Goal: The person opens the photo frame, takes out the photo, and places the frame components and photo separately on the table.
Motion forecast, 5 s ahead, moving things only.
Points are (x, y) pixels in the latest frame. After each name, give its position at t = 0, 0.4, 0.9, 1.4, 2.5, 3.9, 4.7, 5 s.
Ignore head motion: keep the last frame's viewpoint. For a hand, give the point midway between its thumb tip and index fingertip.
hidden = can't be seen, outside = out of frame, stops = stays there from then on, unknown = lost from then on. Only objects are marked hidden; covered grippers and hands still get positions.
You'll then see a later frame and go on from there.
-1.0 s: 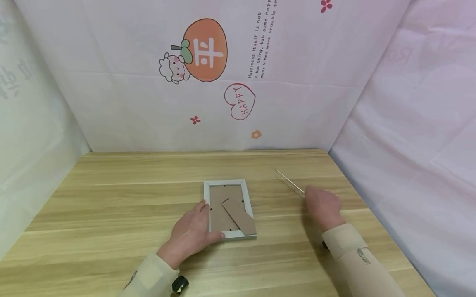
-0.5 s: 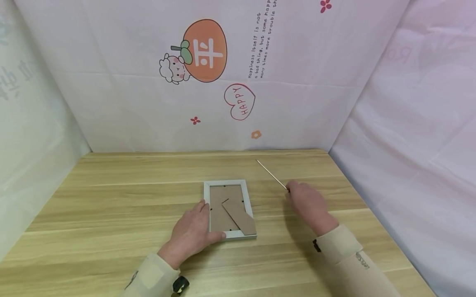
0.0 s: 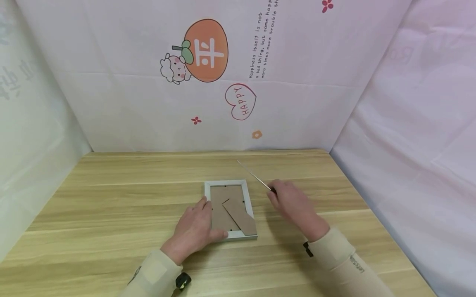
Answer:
black-handled screwdriver: (268, 186) (259, 191) (260, 199) (260, 199) (260, 196) (261, 195) (262, 190) (262, 190)
right hand: (274, 191) (265, 196) (264, 205) (266, 204) (266, 199) (269, 199) (271, 192) (270, 192)

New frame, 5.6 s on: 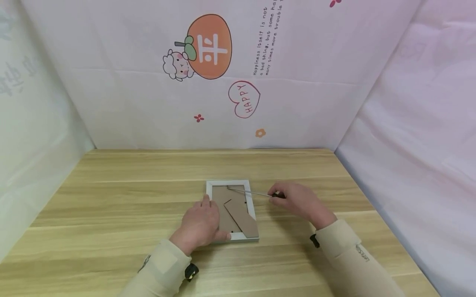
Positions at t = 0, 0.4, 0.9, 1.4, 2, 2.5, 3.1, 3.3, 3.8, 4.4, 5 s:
black-handled screwdriver: (266, 195) (265, 193) (266, 189) (265, 182) (265, 180) (267, 186) (266, 185) (264, 183) (261, 177) (259, 174) (259, 173)
right hand: (274, 199) (274, 196) (276, 191) (275, 183) (276, 180) (276, 187) (275, 186) (273, 183) (269, 177) stops

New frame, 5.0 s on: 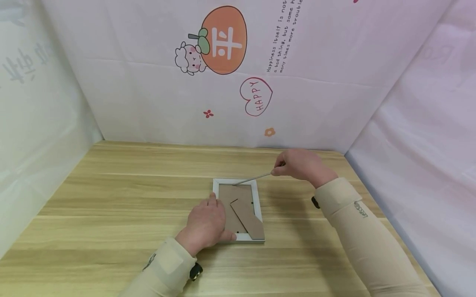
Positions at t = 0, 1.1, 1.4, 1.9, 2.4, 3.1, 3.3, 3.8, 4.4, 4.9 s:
black-handled screwdriver: (269, 174) (272, 178) (274, 181) (279, 183) (283, 181) (278, 182) (278, 183) stops
left hand: (232, 220) (233, 220) (233, 221) (233, 221) (232, 222) (229, 223) (228, 225) (226, 225) (221, 233) (223, 223)
right hand: (279, 175) (283, 181) (285, 184) (289, 187) (291, 184) (288, 187) (288, 188) (288, 189) stops

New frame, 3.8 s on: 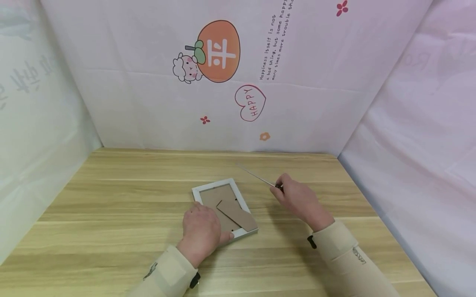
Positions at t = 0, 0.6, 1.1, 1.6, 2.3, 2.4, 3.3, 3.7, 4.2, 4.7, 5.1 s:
left hand: (222, 224) (217, 232) (219, 223) (217, 223) (218, 223) (219, 223) (220, 236) (214, 219) (211, 219) (211, 221) (211, 230)

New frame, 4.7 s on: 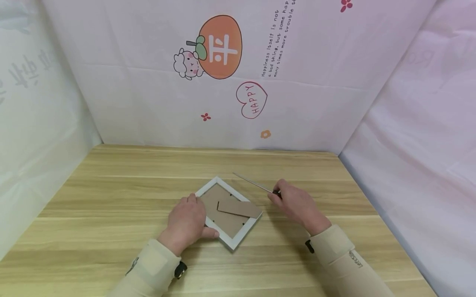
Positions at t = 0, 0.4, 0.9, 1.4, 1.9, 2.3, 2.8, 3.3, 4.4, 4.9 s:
left hand: (211, 219) (211, 228) (211, 226) (211, 225) (212, 227) (213, 228) (211, 228) (204, 228) (213, 211) (213, 213)

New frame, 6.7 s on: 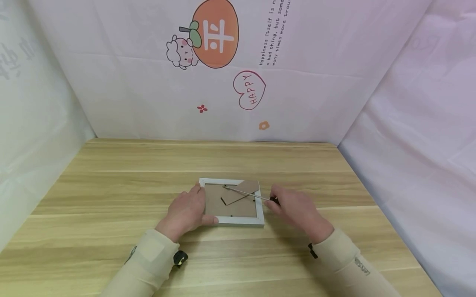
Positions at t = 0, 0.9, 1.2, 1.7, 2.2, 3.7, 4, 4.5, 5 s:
black-handled screwdriver: (265, 199) (266, 195) (265, 198) (266, 193) (264, 188) (265, 188) (265, 186) (266, 189) (267, 192)
right hand: (275, 204) (276, 198) (276, 203) (275, 197) (276, 190) (275, 191) (277, 188) (276, 192) (277, 195)

